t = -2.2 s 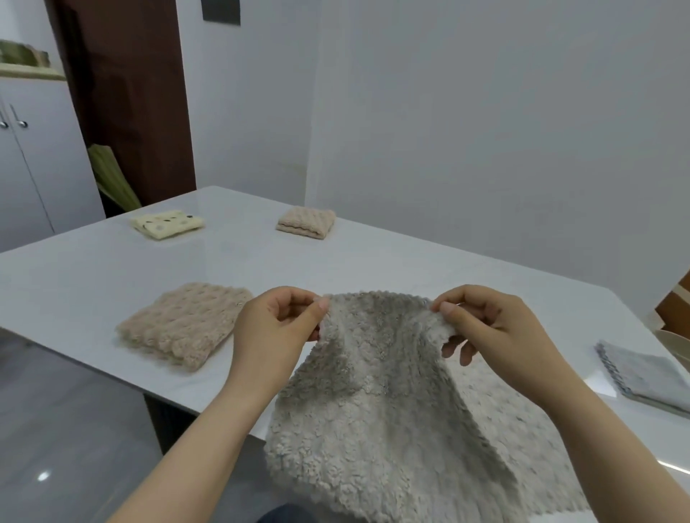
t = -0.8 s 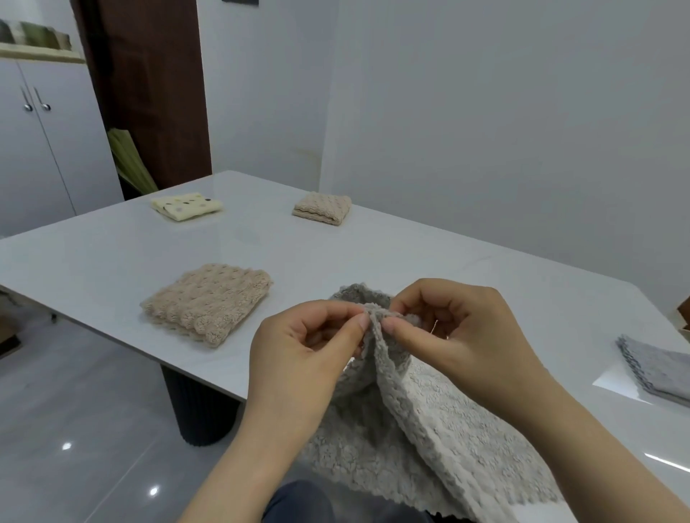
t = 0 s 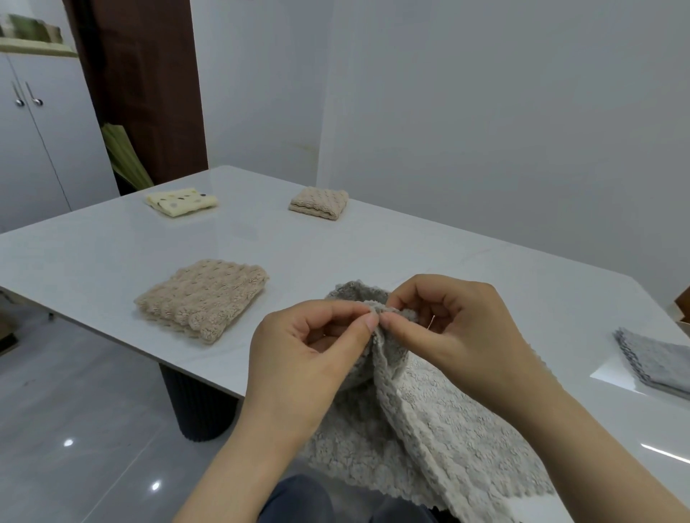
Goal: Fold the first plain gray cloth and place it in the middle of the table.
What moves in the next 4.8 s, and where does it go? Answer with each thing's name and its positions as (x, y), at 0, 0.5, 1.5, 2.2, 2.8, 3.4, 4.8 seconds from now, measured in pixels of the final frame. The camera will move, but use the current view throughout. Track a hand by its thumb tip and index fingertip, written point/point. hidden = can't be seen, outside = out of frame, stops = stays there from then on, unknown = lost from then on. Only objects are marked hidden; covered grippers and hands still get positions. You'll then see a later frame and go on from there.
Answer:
gray textured cloth: (383, 410) (374, 398) (315, 355) (341, 384) (366, 396) (383, 398) (388, 403)
left hand: (373, 317)/(382, 309) (351, 287)/(359, 291) (262, 223)/(265, 228) (346, 268)/(353, 274) (354, 343)/(351, 324) (355, 374)/(345, 375) (265, 385)/(267, 385)
right hand: (379, 316)/(389, 326) (400, 306)/(410, 318) (421, 278)/(429, 279) (388, 304)/(385, 256) (400, 297)/(402, 311) (397, 296)/(405, 310) (474, 307)/(474, 324)

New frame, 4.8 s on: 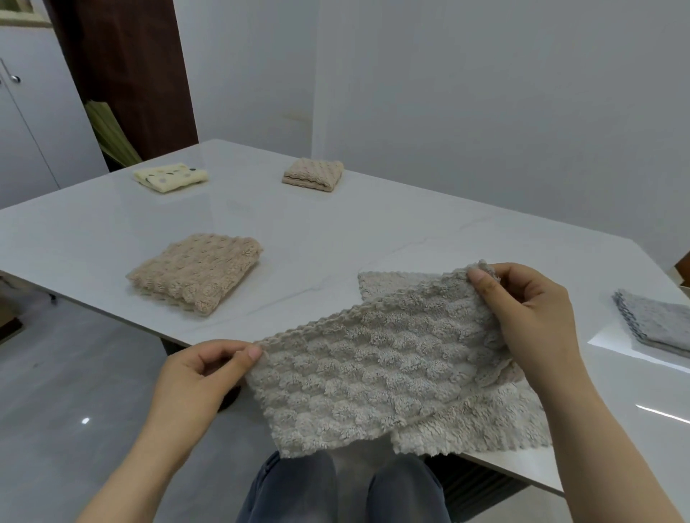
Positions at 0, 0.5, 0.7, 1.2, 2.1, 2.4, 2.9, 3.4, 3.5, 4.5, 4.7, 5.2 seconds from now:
gray textured cloth: (383, 364) (385, 373) (381, 362) (361, 350) (347, 341) (348, 353) (347, 358) (345, 357) (345, 357) (324, 350) (321, 346) (343, 339)
left hand: (260, 352)/(262, 352) (258, 323)/(260, 327) (243, 306)/(247, 328) (251, 290)/(246, 295) (296, 261)/(288, 282) (326, 268)/(314, 285) (324, 306)/(332, 293) (324, 291)/(334, 285) (328, 293)/(339, 289) (303, 287)/(307, 271) (295, 283)/(300, 265) (292, 275)/(296, 264)
right hand: (470, 267)/(469, 285) (484, 290)/(480, 319) (496, 292)/(480, 312) (464, 286)/(469, 305) (398, 291)/(407, 310) (363, 298)/(374, 314) (375, 313)/(364, 291) (364, 295)/(369, 294) (358, 291)/(365, 293) (381, 339)/(386, 303) (387, 328)/(415, 336) (385, 299)/(398, 290)

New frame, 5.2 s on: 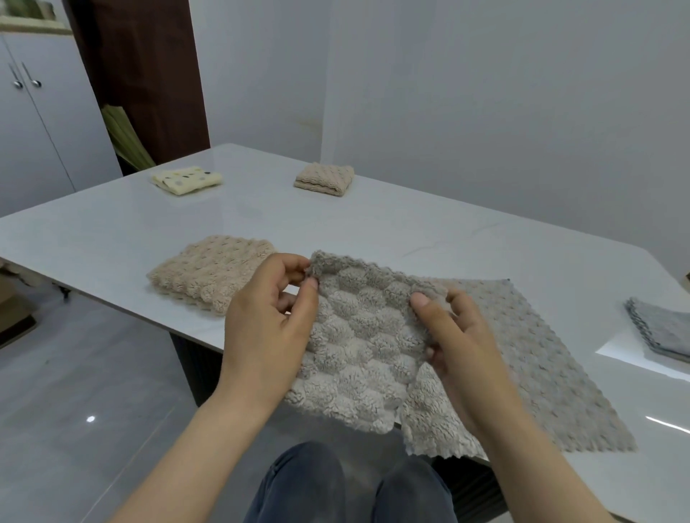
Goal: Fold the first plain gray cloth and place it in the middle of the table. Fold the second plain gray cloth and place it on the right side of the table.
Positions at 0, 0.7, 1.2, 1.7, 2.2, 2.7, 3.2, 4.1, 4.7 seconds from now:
gray textured cloth: (361, 340) (393, 316) (425, 302) (478, 275) (516, 237) (519, 224) stops
left hand: (312, 276)/(318, 266) (353, 273)/(361, 263) (400, 287)/(401, 245) (458, 258)/(459, 234) (500, 220)/(500, 207) (506, 211)/(503, 200) (505, 211)/(497, 203) (498, 231)/(488, 222) (490, 299)/(484, 284)
right hand: (402, 301)/(414, 293) (424, 299)/(421, 310) (464, 286)/(469, 305) (512, 261)/(509, 266) (549, 225)/(542, 235) (542, 223)/(549, 223) (534, 219)/(540, 216) (554, 251)/(558, 245) (538, 313)/(537, 301)

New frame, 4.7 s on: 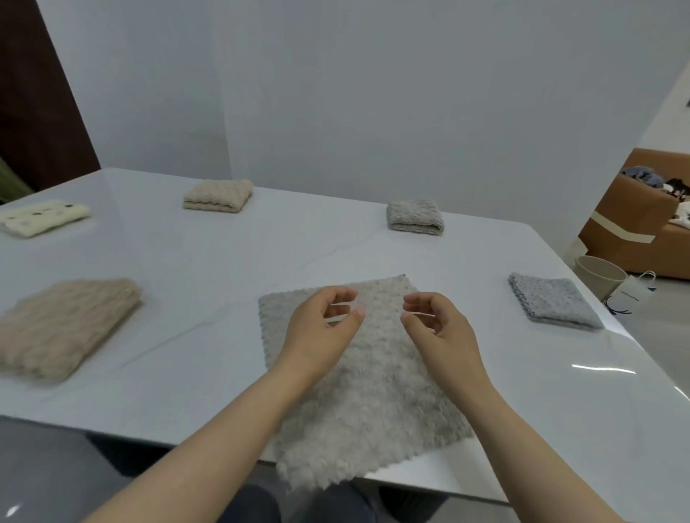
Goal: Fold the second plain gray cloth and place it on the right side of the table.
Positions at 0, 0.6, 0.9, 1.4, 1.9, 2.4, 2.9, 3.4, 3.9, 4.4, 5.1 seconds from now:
gray textured cloth: (367, 372) (367, 372) (367, 372) (367, 372) (367, 372) (349, 334) (350, 332) (331, 306) (311, 357) (298, 375) (286, 393)
left hand: (361, 305)/(357, 290) (306, 444)/(303, 415) (315, 513)/(311, 458) (306, 504)/(310, 462) (302, 469)/(309, 460) (225, 429)/(237, 428) (184, 343)/(195, 354) outside/(34, 217) (132, 243)/(143, 265) (160, 262)/(167, 269) (174, 281)/(179, 283)
right hand: (407, 311)/(404, 299) (369, 424)/(365, 406) (349, 468)/(342, 430) (346, 494)/(332, 459) (338, 468)/(335, 460) (420, 426)/(408, 416) (425, 336)/(427, 360) (434, 148)/(425, 210) (348, 244)/(340, 235) (294, 266)/(267, 266) (193, 287)/(207, 298)

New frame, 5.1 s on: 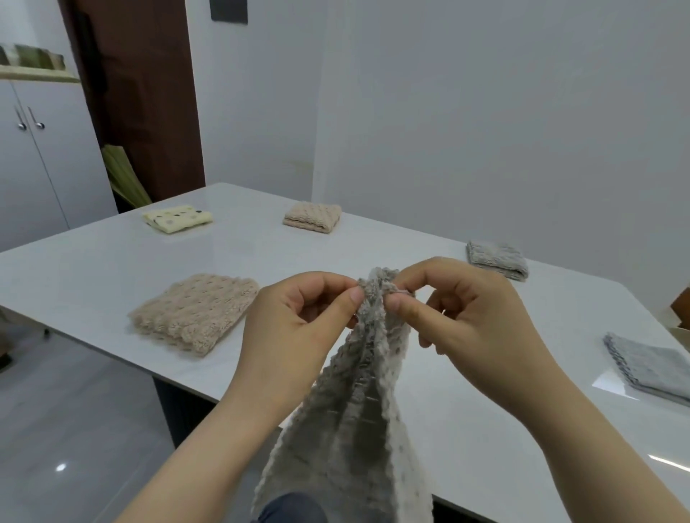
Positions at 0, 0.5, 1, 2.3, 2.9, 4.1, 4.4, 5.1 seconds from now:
gray textured cloth: (361, 410) (349, 418) (340, 424) (345, 391) (343, 404) (371, 385) (375, 377) (372, 369)
left hand: (360, 291)/(366, 293) (363, 297)/(373, 299) (360, 303)/(372, 309) (330, 276)/(339, 280) (356, 289)/(363, 295) (341, 389)/(320, 410) (338, 403)/(313, 424) (304, 387)/(253, 432)
right hand: (383, 298)/(395, 309) (371, 306)/(382, 319) (366, 311)/(376, 324) (430, 308)/(427, 316) (371, 300)/(360, 285) (415, 259)/(415, 270) (424, 248)/(422, 256) (442, 245)/(439, 254)

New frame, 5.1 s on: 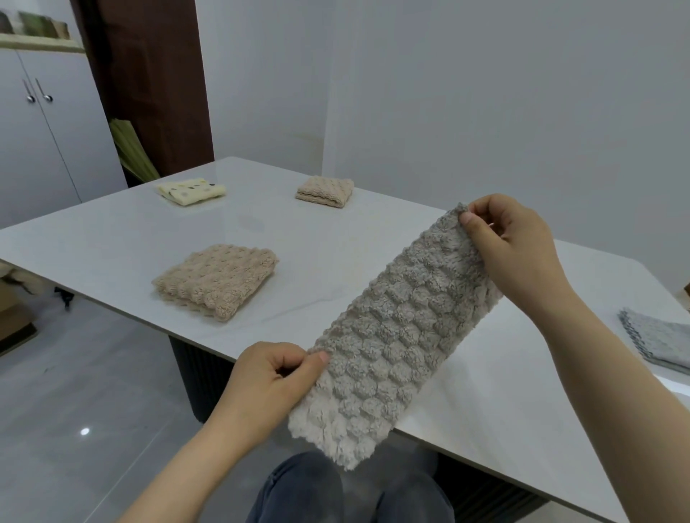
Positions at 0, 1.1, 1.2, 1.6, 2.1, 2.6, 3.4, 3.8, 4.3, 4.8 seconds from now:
gray textured cloth: (394, 332) (391, 350) (388, 355) (407, 351) (393, 364) (393, 374) (391, 382) (381, 380) (361, 372) (382, 377)
left hand: (328, 348)/(280, 386) (276, 305)/(272, 329) (278, 295)/(274, 323) (318, 293)/(310, 295) (378, 306)/(370, 305) (383, 309)/(384, 315) (396, 315)/(389, 318) (369, 319)/(368, 320) (331, 305)/(329, 312) (331, 303)/(341, 304)
right hand: (466, 211)/(463, 220) (490, 292)/(486, 301) (491, 300)/(489, 310) (506, 295)/(505, 306) (412, 311)/(419, 316) (413, 319)/(401, 291) (395, 316)/(414, 331) (399, 341)/(409, 328) (422, 358)/(440, 356) (427, 338)/(430, 319)

